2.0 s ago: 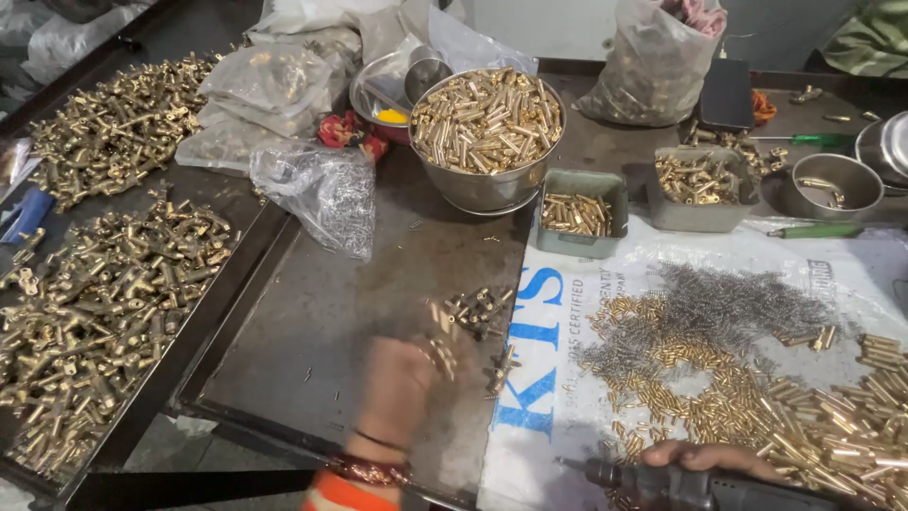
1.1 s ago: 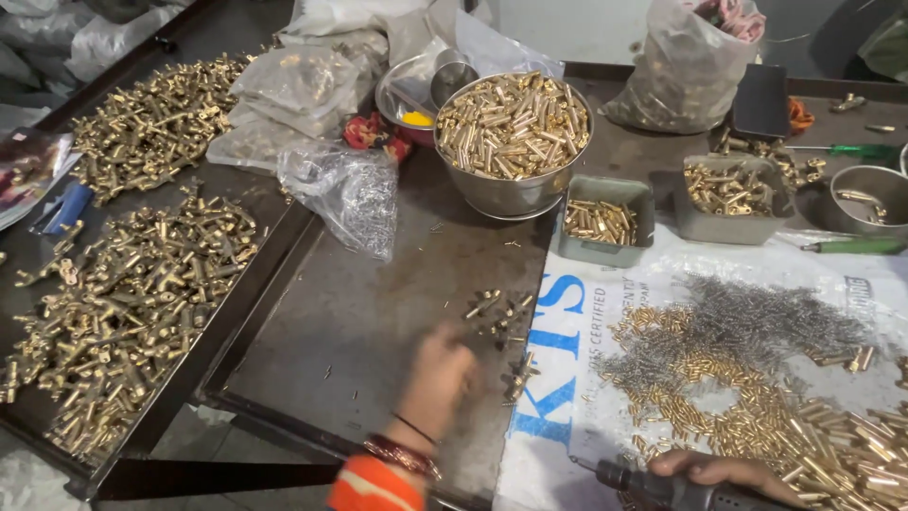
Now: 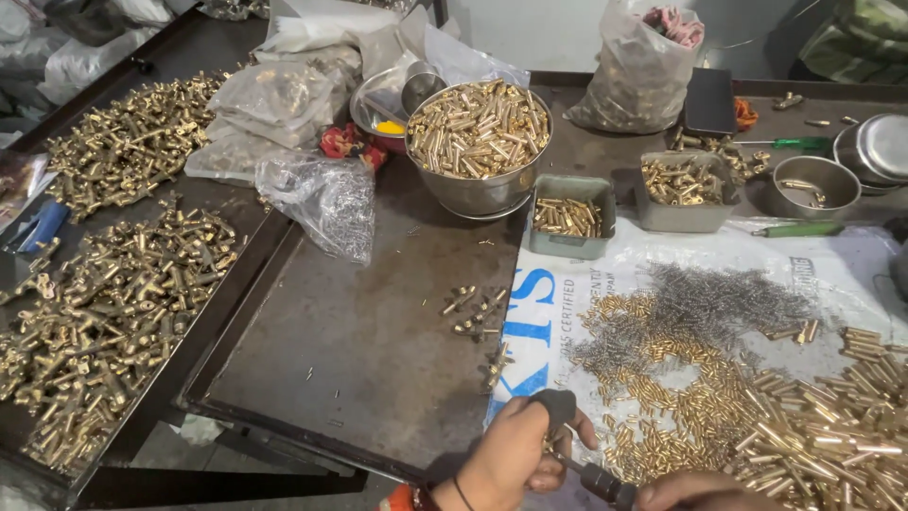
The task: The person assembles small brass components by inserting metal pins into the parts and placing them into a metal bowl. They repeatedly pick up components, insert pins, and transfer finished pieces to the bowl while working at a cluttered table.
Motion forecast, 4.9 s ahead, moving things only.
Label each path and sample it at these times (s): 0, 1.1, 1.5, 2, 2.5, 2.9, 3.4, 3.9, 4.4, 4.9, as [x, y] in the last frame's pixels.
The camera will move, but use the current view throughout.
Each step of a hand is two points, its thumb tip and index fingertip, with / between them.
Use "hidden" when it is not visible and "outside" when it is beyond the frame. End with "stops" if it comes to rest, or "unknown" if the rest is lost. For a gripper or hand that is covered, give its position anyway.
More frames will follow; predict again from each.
grey pneumatic screwdriver: [624, 495] [605, 490] [638, 502] outside outside outside [727, 498] [712, 499] outside outside
brass valve fitting: hidden hidden [430, 299] [540, 434] [555, 472] [552, 483] [570, 498] [226, 250] hidden hidden
brass valve fitting: hidden hidden hidden hidden hidden hidden hidden hidden [472, 360] [546, 465]
left hand: [561, 399]/[580, 441] [439, 306]/[439, 285] [410, 312]/[410, 298] [543, 390]/[555, 426] [555, 409]/[590, 476] [541, 415]/[588, 463] [564, 446]/[598, 468] [269, 331]/[314, 290] [458, 371]/[469, 336] [560, 424]/[568, 458]
right hand: outside/[710, 491] [709, 474]/[680, 464] [706, 458]/[684, 452] outside/[745, 498] outside/[737, 508] outside/[757, 481] outside/[728, 453] outside/[703, 463] outside/[715, 481] outside/[714, 487]

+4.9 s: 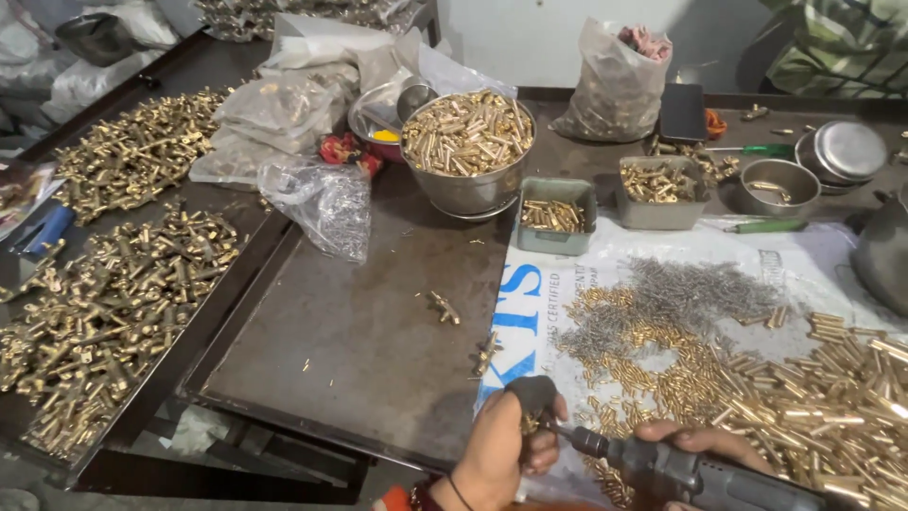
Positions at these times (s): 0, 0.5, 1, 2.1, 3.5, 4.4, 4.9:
brass valve fitting: [531, 422] [535, 428] [532, 447] hidden hidden hidden hidden
brass valve fitting: [444, 307] [444, 307] [444, 307] [459, 335] [539, 431] [546, 424] [543, 438]
left hand: [543, 385]/[551, 416] [536, 376]/[569, 425] [547, 401]/[574, 430] [447, 338]/[458, 330] [541, 400]/[563, 429] [556, 387]/[574, 429] [558, 400]/[579, 429]
right hand: [666, 496]/[681, 442] [741, 503]/[705, 452] [737, 491]/[689, 455] [720, 471]/[670, 441] unknown

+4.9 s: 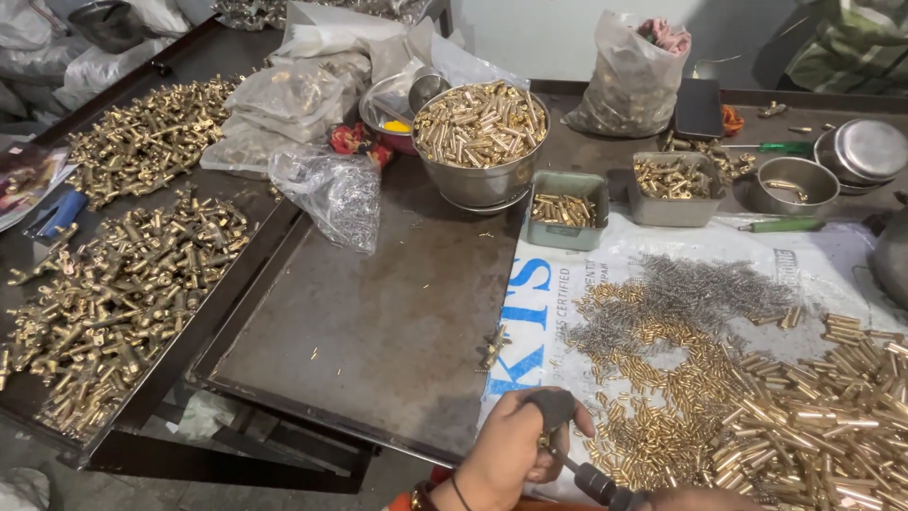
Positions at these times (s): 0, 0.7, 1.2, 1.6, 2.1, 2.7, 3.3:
grey pneumatic screwdriver: hidden [692, 492] [681, 485] [675, 484] [674, 491] [681, 482] [694, 504]
brass valve fitting: [494, 348] [494, 348] [494, 348] [494, 348] [494, 348] [506, 364] [557, 424]
left hand: [561, 400]/[582, 430] [544, 388]/[570, 408] [540, 388]/[567, 400] [546, 389]/[571, 409] [464, 340]/[479, 306] [502, 350]/[512, 341] [559, 373]/[576, 422]

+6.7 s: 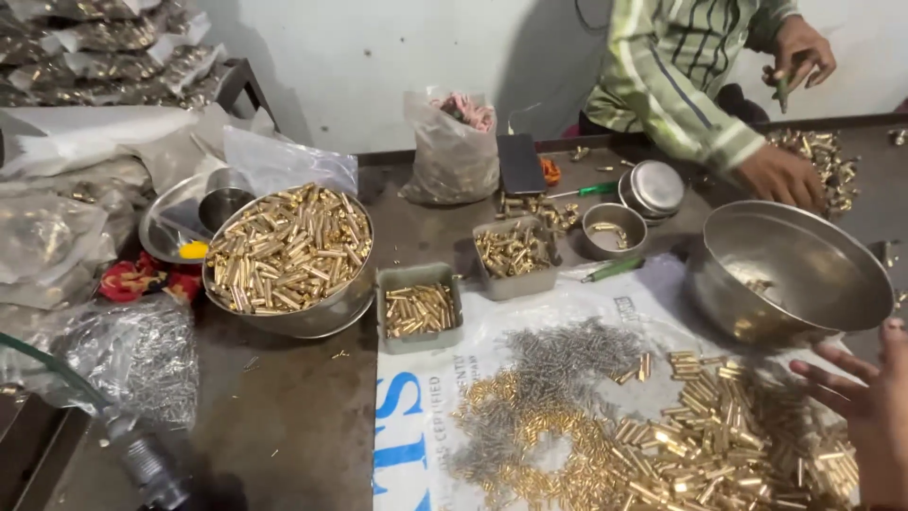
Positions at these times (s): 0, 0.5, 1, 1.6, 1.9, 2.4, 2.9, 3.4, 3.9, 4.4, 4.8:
large steel bowl: [789, 273] [821, 305] [803, 306] [796, 305] [783, 296] [781, 310] [770, 304] [777, 310] [777, 305] [806, 299] [796, 296]
batch of dark brass fittings: hidden [762, 332] [755, 331] [755, 332] [744, 313] [745, 339] [744, 330] [747, 337] [747, 334] stops
pile of small steel springs: [565, 369] [565, 369] [565, 369] [565, 369] [565, 369] [565, 369] [565, 369] [565, 369] [565, 369] [590, 372] [591, 454]
right hand: [884, 326]/[861, 335] [780, 378]/[758, 378] [777, 378]/[752, 374] [775, 377]/[751, 370] [773, 367]/[750, 368] [773, 378]/[747, 372] [778, 378]/[773, 377] [774, 382]/[752, 380] [779, 378]/[755, 379] [766, 377]/[754, 368] [763, 376]/[757, 367]

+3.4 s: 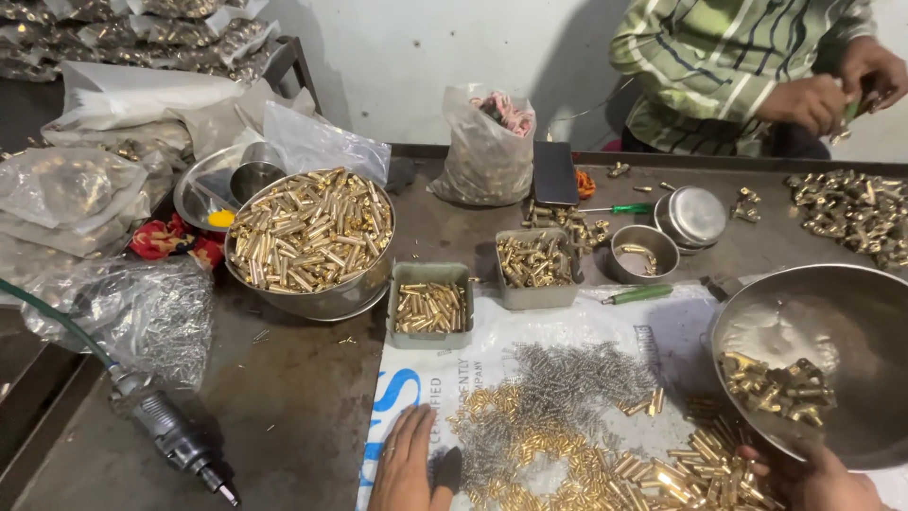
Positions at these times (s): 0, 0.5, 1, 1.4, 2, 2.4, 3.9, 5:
large steel bowl: [816, 366] [815, 361] [844, 364] [833, 360] [771, 359] [861, 329] [742, 386] [827, 309]
batch of dark brass fittings: [776, 387] [777, 385] [778, 380] [780, 377] [658, 392] [635, 413] stops
pile of small steel springs: [570, 390] [570, 390] [604, 397] [596, 480] [555, 486] stops
left hand: [436, 481]/[427, 412] [537, 455]/[531, 376] [601, 386]/[610, 336] [598, 455]/[604, 459] [503, 432]/[507, 371] [519, 411]/[506, 373] outside outside
right hand: [799, 441]/[774, 433] [805, 437]/[777, 433] [792, 435]/[780, 422] [788, 434]/[783, 422] [799, 443]/[886, 392] [805, 419]/[804, 406] outside [865, 372]/[852, 368]

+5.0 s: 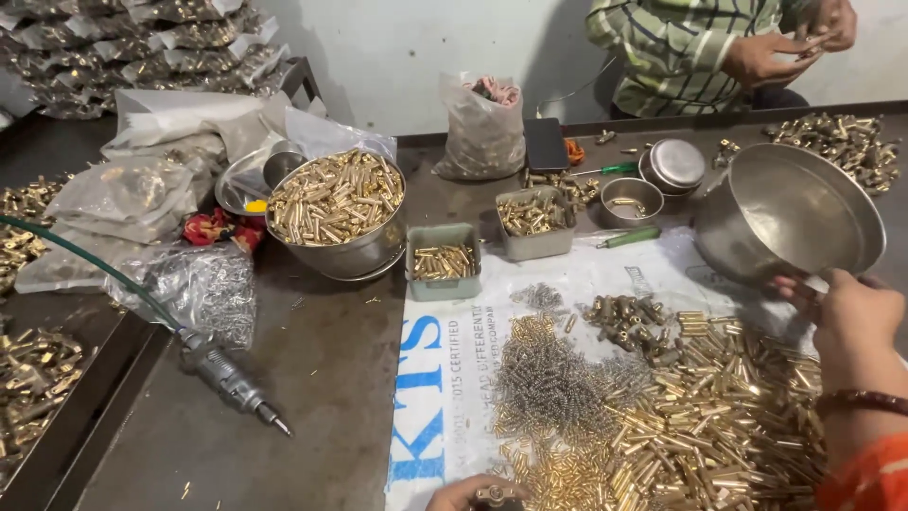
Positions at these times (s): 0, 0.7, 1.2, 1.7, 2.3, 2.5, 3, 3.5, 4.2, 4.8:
large steel bowl: [787, 220] [744, 238] stops
brass valve fitting: [494, 495] [496, 476] [520, 475] [533, 490] [515, 483] [509, 481] [493, 475] [504, 481] [563, 399] hidden
left hand: [508, 506]/[516, 490] [510, 502]/[516, 473] [527, 506]/[537, 471] outside/[552, 494] outside outside [477, 439]/[500, 467] [490, 452]/[511, 471] [508, 479]/[501, 421] [480, 460]/[485, 434]
right hand: [824, 268]/[816, 269] [643, 427]/[632, 403] [570, 442]/[559, 425] [554, 480]/[545, 465] [490, 443]/[483, 428] [481, 439]/[480, 425] [520, 482]/[512, 464] [523, 485]/[525, 474] [591, 393]/[592, 385] [537, 459]/[529, 437]

